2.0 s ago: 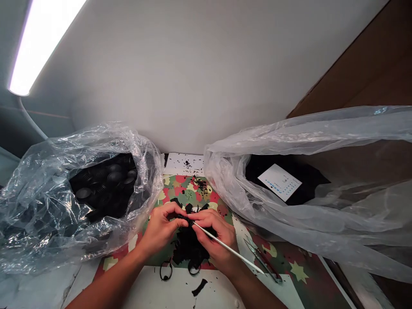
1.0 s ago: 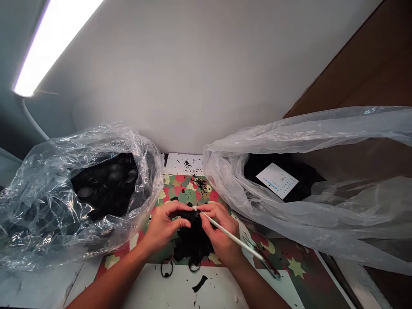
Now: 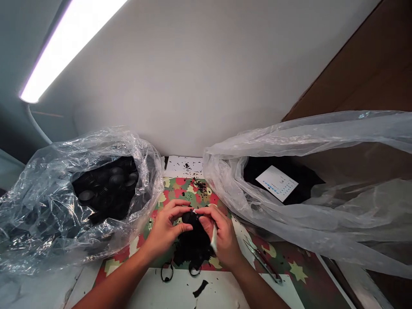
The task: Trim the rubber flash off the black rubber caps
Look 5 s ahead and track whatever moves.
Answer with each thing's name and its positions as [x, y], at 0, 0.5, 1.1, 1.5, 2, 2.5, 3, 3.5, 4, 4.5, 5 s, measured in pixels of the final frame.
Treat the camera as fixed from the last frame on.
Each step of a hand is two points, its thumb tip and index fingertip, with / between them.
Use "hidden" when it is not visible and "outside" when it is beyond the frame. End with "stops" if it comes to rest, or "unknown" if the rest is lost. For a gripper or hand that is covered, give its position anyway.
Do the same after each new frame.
white trimming stick: [214, 238] [219, 227] [190, 251] [201, 249] [206, 227] [211, 223] [216, 218] [222, 214] [241, 205] [245, 229] [220, 264]
black rubber cap: [189, 219] [187, 216] [184, 221] [183, 221] [185, 220] [187, 217] [185, 208] [192, 220] [190, 222] [189, 229] [188, 221]
left hand: [193, 224]/[193, 211] [192, 219]/[187, 215] [189, 223]/[191, 223] [188, 226]/[187, 227] [189, 226]/[189, 219] [190, 224]/[190, 209] [178, 217]/[182, 210] [196, 228]/[195, 214] [187, 221]/[195, 216] [186, 226]/[193, 218] [189, 220]/[193, 214]
right hand: [201, 215]/[196, 215] [192, 219]/[192, 217] [196, 218]/[190, 224] [195, 219]/[188, 220] [207, 211]/[202, 214] [194, 216]/[195, 226] [204, 209]/[202, 229] [200, 218]/[201, 214] [225, 203]/[216, 211] [240, 217]/[210, 227] [198, 230]/[194, 238]

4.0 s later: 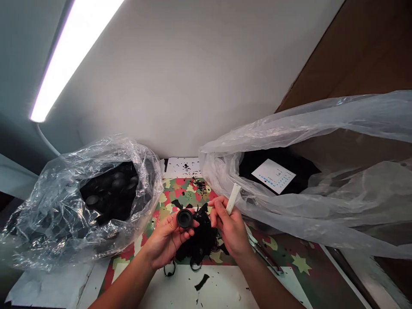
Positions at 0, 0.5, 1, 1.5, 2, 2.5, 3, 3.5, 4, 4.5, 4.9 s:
white trimming stick: [232, 200] [234, 222] [214, 256] [210, 257] [215, 257] [223, 240] [224, 237] [226, 235] [208, 231] [206, 228] [216, 240]
black rubber cap: [185, 219] [184, 225] [184, 218] [183, 218] [182, 221] [121, 187] hidden hidden hidden hidden hidden
white paper label: [273, 175] [273, 175] [273, 175] [273, 175] [273, 175] [273, 175] [273, 175] [273, 175] [273, 175] [273, 175] [294, 162]
translucent white plastic bag: [305, 173] [305, 173] [305, 173] [305, 173] [305, 173] [305, 173] [305, 173] [305, 173] [343, 170] [338, 166] [338, 166]
left hand: [181, 218]/[191, 213] [181, 223]/[189, 216] [184, 217]/[190, 212] [183, 216]/[189, 211] [181, 217]/[187, 214] [123, 192]/[126, 183] [117, 170]/[119, 160] [119, 184]/[122, 190] [228, 166]/[241, 169] [263, 185]/[273, 163] [251, 191]/[265, 169]
right hand: [215, 199]/[210, 208] [228, 211]/[204, 223] [194, 226]/[190, 234] [191, 227]/[186, 235] [196, 223]/[187, 228] [197, 219]/[200, 228] [194, 222]/[200, 230] [196, 218]/[199, 226] [185, 223]/[186, 224] [186, 223]/[187, 225] [189, 224]/[191, 224]

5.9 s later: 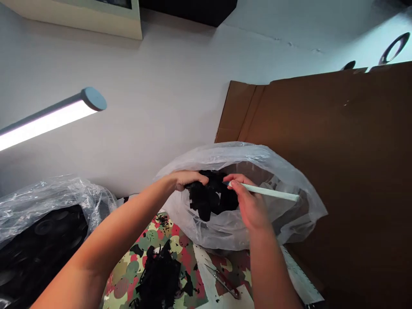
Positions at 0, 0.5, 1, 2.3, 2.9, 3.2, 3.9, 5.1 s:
white trimming stick: [265, 191] [195, 237] [207, 214] [163, 229] [168, 268] [195, 245] [188, 283] [162, 299]
black rubber cap: hidden hidden hidden hidden hidden [166, 240] [138, 268] [145, 271]
bunch of untrimmed black rubber caps: [211, 195] [149, 233] [157, 232] [140, 236] [147, 240] stops
pile of black rubber scraps: [159, 276] [159, 276] [159, 276] [162, 271] [156, 206] [152, 211] stops
white paper label: [217, 200] [193, 209] [193, 209] [193, 209] [193, 209] [193, 209] hidden hidden
translucent white plastic bag: [243, 196] [246, 196] [256, 189] [246, 194] stops
right hand: [231, 182]/[230, 191] [184, 216]/[182, 220] [195, 202]/[194, 206] [152, 223]/[151, 226] [155, 243]/[146, 237] [174, 227]/[163, 227] [158, 261]/[159, 259] [148, 275]/[143, 264]

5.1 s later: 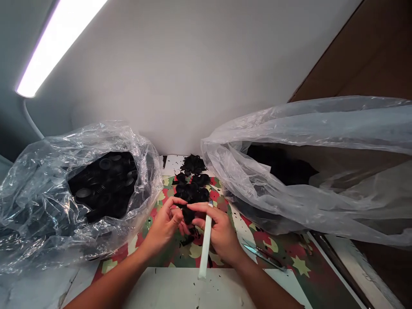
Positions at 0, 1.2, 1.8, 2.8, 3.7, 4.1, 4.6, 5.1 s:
white trimming stick: [206, 242] [219, 247] [204, 224] [219, 253] [230, 250] [220, 229] [195, 224] [208, 235]
black rubber cap: [189, 215] [191, 221] [189, 218] [191, 214] [191, 219] [126, 183] hidden hidden
left hand: [187, 212]/[187, 208] [196, 228]/[193, 213] [194, 226]/[197, 205] [192, 221]/[190, 210] [195, 227]/[184, 200] [130, 186]/[136, 182] [185, 216]/[182, 223] [189, 219]/[188, 202]
right hand: [191, 219]/[186, 208] [193, 221]/[185, 213] [200, 208]/[195, 204] [195, 218]/[195, 226] [193, 218]/[197, 233] [204, 201]/[199, 205] [191, 206]/[192, 205] [196, 208]/[197, 214]

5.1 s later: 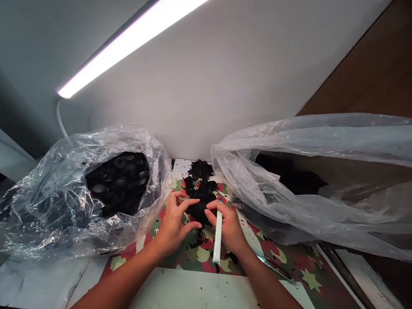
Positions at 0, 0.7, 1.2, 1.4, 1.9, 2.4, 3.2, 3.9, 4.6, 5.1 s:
white trimming stick: [218, 237] [224, 248] [216, 255] [228, 226] [236, 221] [194, 226] [200, 235] [190, 249] [210, 225] [197, 249]
black rubber cap: [196, 213] [190, 216] [188, 218] [193, 216] [198, 215] [192, 211] [191, 213] [189, 208] [198, 215] [193, 218]
left hand: [198, 220]/[198, 203] [196, 224]/[194, 206] [194, 221]/[190, 220] [204, 223]/[192, 214] [196, 204]/[195, 202] [200, 216]/[198, 205] [199, 218]/[202, 214] [188, 196]/[189, 198] [195, 207]/[201, 214] [202, 227]/[207, 216]
right hand: [205, 209]/[206, 216] [201, 221]/[199, 225] [199, 222]/[194, 229] [212, 208]/[208, 211] [214, 210]/[214, 215] [199, 217]/[196, 214] [197, 216]/[202, 227] [195, 225]/[198, 238] [199, 216]/[204, 225] [199, 219]/[202, 229]

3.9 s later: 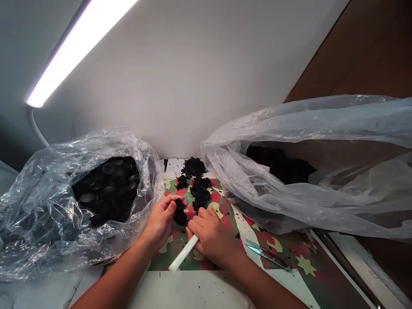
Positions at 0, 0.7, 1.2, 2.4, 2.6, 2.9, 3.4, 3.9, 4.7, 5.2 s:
white trimming stick: [185, 251] [202, 225] [190, 252] [197, 235] [194, 240] [195, 251] [183, 259] [172, 260] [219, 232] [220, 226]
black rubber cap: [180, 210] [189, 217] [185, 220] [185, 216] [185, 218] [184, 220] [182, 218] [174, 206] [189, 216] [185, 219]
left hand: [177, 199]/[180, 200] [185, 210]/[192, 215] [193, 228]/[199, 216] [191, 221]/[196, 213] [189, 223]/[196, 216] [194, 226]/[196, 221] [192, 218]/[189, 220] [170, 206]/[177, 197] [196, 225]/[192, 211] [192, 221]/[188, 217]
right hand: [188, 227]/[192, 239] [190, 217]/[196, 225] [191, 220]/[195, 230] [191, 216]/[197, 228] [190, 216]/[195, 226] [194, 218]/[198, 231] [191, 221]/[192, 234] [170, 236]/[177, 236] [197, 212]/[205, 232] [207, 207]/[202, 222]

